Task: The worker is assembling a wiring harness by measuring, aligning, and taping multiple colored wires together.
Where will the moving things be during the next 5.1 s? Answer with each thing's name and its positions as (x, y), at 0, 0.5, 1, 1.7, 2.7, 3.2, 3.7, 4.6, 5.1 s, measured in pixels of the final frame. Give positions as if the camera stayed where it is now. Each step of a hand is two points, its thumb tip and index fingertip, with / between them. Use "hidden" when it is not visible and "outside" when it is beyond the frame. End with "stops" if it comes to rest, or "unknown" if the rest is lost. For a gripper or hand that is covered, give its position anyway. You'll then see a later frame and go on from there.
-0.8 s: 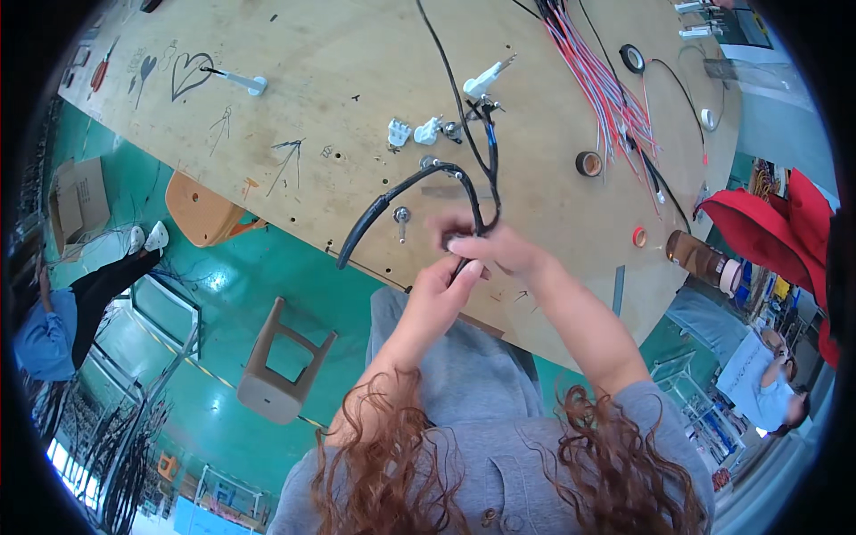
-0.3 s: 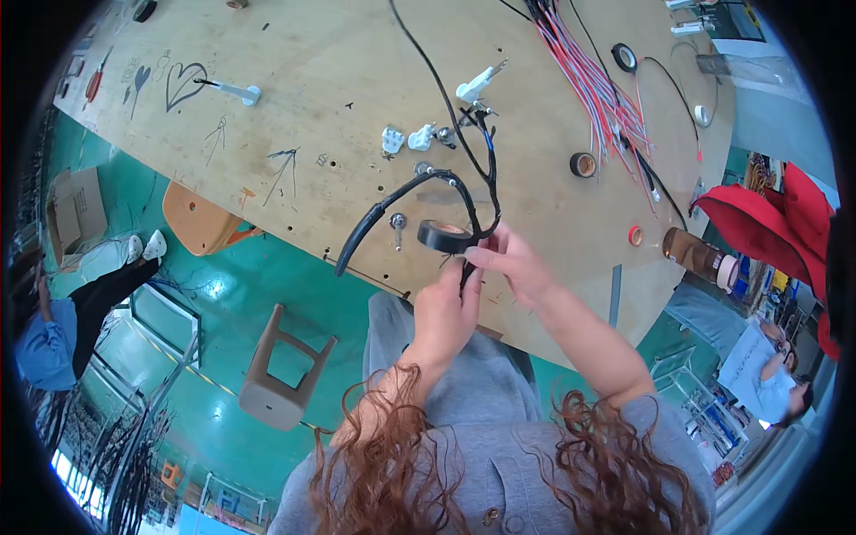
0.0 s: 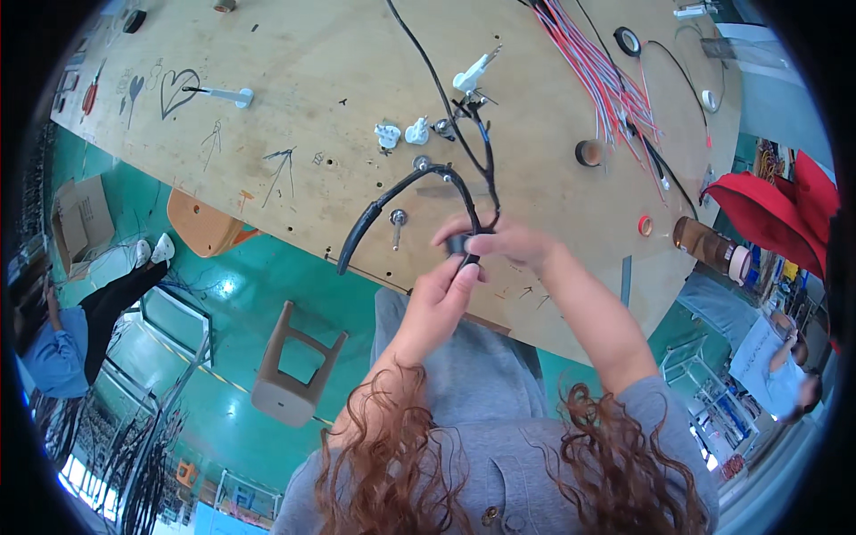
black branched wiring harness: (480, 229) (481, 230) (478, 232) (462, 220) (467, 215) (458, 216) (445, 212) (468, 216) (470, 217)
large black tape roll: (459, 245) (445, 236) (513, 239) (585, 245) stops
steel ruler: (626, 284) (626, 284) (626, 284) (626, 284) (538, 316) (504, 316) (604, 286) (604, 310) (604, 310)
small red tape roll: (645, 226) (645, 226) (645, 226) (645, 226) (645, 226) (645, 226) (645, 226) (509, 338) (487, 354)
left hand: (472, 265)/(480, 274) (475, 266)/(471, 260) (470, 267)/(481, 285) (450, 235)/(465, 239) (479, 279)/(490, 260) (468, 290)/(485, 282) (450, 289)/(465, 291) (478, 300)/(494, 312) (463, 302)/(474, 322)
right hand: (470, 254)/(441, 246) (471, 252)/(475, 230) (479, 264)/(469, 263) (598, 275)/(616, 261) (491, 326)/(487, 329) (481, 325)/(481, 319) (586, 309)/(587, 313) (520, 333)/(514, 342) (504, 344)/(502, 336)

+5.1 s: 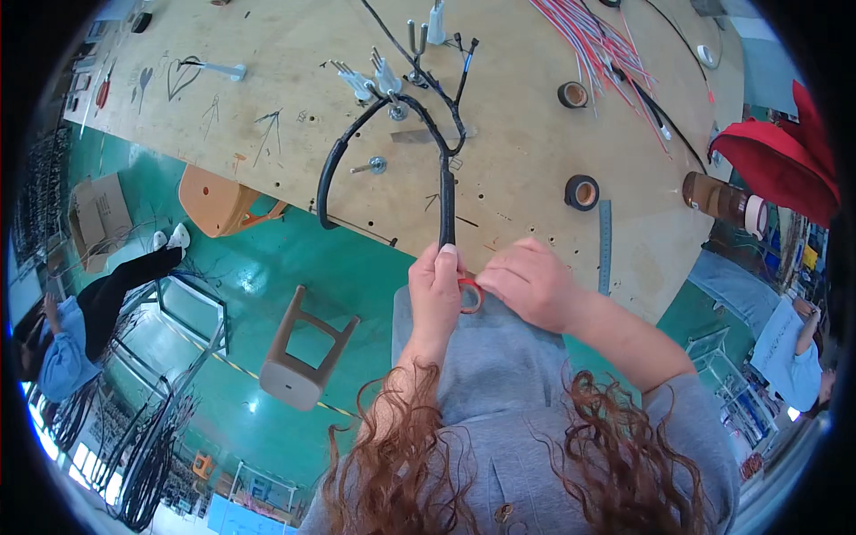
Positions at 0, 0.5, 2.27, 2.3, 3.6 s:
small red tape roll: (467, 296) (478, 270) (456, 245) (456, 244) hidden
left hand: (444, 245)/(458, 267) (436, 249)/(453, 265) (418, 246)/(453, 249) (418, 243)/(454, 249) (466, 221)/(468, 228)
right hand: (488, 288)/(484, 277) (486, 279)/(480, 287) (494, 229)/(490, 206) (483, 238)/(477, 218) (506, 254)/(513, 252)

